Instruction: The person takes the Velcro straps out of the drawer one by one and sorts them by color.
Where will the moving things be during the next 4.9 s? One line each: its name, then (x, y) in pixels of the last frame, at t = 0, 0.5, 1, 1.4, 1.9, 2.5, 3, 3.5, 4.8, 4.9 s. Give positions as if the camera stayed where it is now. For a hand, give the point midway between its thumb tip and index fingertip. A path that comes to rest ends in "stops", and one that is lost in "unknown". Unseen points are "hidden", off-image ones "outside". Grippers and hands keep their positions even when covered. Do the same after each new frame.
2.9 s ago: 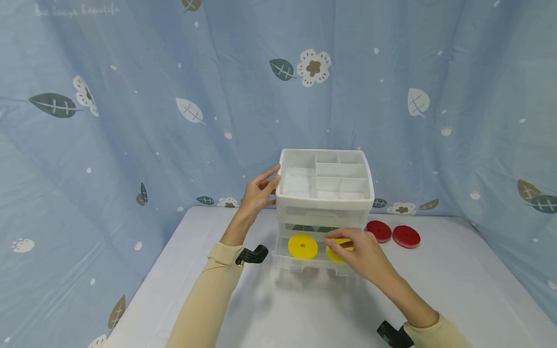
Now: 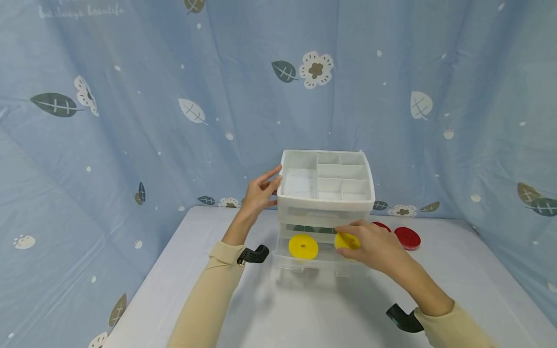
yellow Velcro strap roll: (348, 241) (366, 236) (383, 235) (387, 246) (380, 253) (378, 253) (377, 253) (380, 252) (384, 257) (384, 257)
right hand: (336, 244) (354, 238) (374, 237) (379, 247) (375, 254) (374, 256) (375, 257) (374, 258) (340, 245) (334, 246)

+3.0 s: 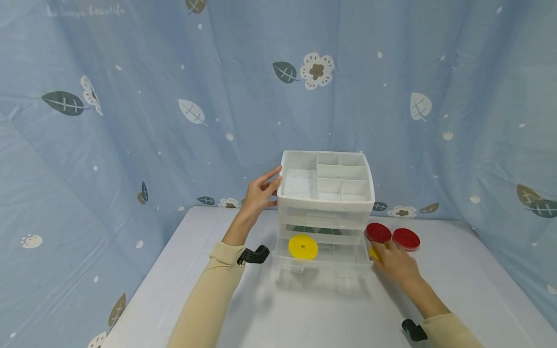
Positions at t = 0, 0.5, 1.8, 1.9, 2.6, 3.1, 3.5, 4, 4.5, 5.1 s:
right hand: (374, 258) (374, 258) (340, 244) (334, 245) (299, 250) (290, 252) (290, 252) (290, 253) (290, 251) (292, 245)

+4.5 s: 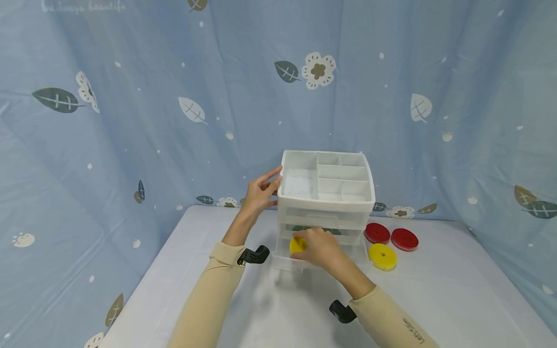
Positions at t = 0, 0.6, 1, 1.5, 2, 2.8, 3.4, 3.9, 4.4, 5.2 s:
yellow Velcro strap roll: (299, 246) (302, 242) (309, 239) (340, 238) (387, 237) (410, 254) (407, 259) (408, 259) (409, 258) (414, 263)
right hand: (290, 250) (292, 245) (300, 243) (331, 238) (379, 237) (408, 256) (406, 261) (404, 261) (400, 257) (354, 255)

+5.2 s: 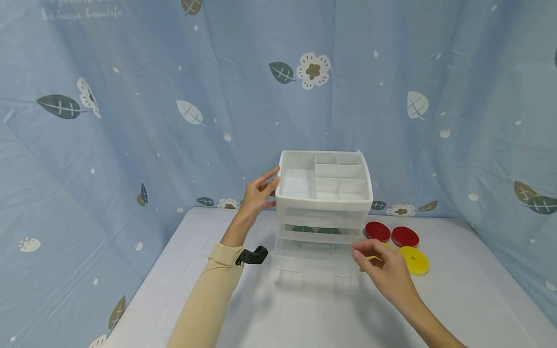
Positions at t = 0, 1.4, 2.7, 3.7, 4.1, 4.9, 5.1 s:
clear plastic drawer: (319, 257) (318, 257) (320, 240) (321, 232) stops
right hand: (351, 253) (318, 267) (316, 244) (316, 235) (316, 236) (314, 251) (315, 251)

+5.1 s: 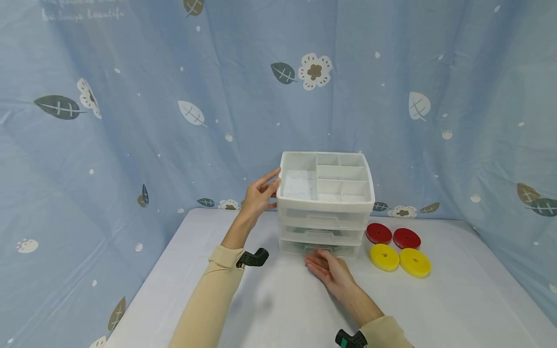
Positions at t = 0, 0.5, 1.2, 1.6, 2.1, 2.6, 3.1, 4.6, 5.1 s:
clear plastic drawer: (320, 248) (320, 248) (320, 252) (320, 261) (320, 271) stops
right hand: (316, 253) (318, 249) (317, 255) (318, 268) (320, 286) (319, 289) (308, 297) (320, 273) (319, 275)

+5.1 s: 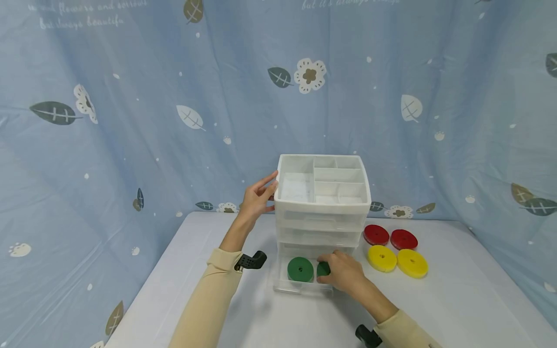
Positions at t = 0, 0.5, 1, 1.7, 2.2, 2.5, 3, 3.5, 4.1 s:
green Velcro strap roll: (326, 270) (327, 268) (336, 263) (383, 268) (384, 280) (383, 278) (382, 277) (382, 277) hidden
right hand: (317, 275) (318, 274) (326, 265) (375, 274) (376, 286) (376, 283) (375, 280) (375, 280) (340, 263)

